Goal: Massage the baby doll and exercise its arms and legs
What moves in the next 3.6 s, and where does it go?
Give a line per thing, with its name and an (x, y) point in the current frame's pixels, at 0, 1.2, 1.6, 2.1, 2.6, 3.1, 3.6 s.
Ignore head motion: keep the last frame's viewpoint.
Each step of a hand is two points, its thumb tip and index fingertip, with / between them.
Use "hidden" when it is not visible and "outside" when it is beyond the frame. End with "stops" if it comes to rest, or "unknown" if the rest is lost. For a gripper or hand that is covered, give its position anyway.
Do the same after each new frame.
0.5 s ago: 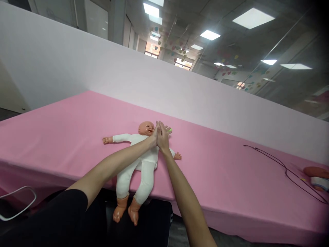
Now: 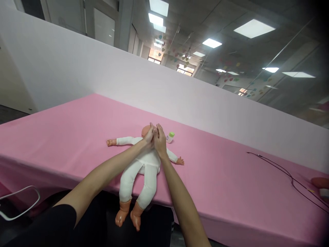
left hand: (160, 124)/(165, 126) (149, 125)/(148, 130) (152, 127)/(150, 130) (150, 126)/(149, 131) (152, 134)/(151, 129) stops
right hand: (155, 129)/(156, 124) (156, 128)/(153, 129) (154, 127)/(153, 128) (155, 127)/(153, 128) (153, 137)/(154, 127) stops

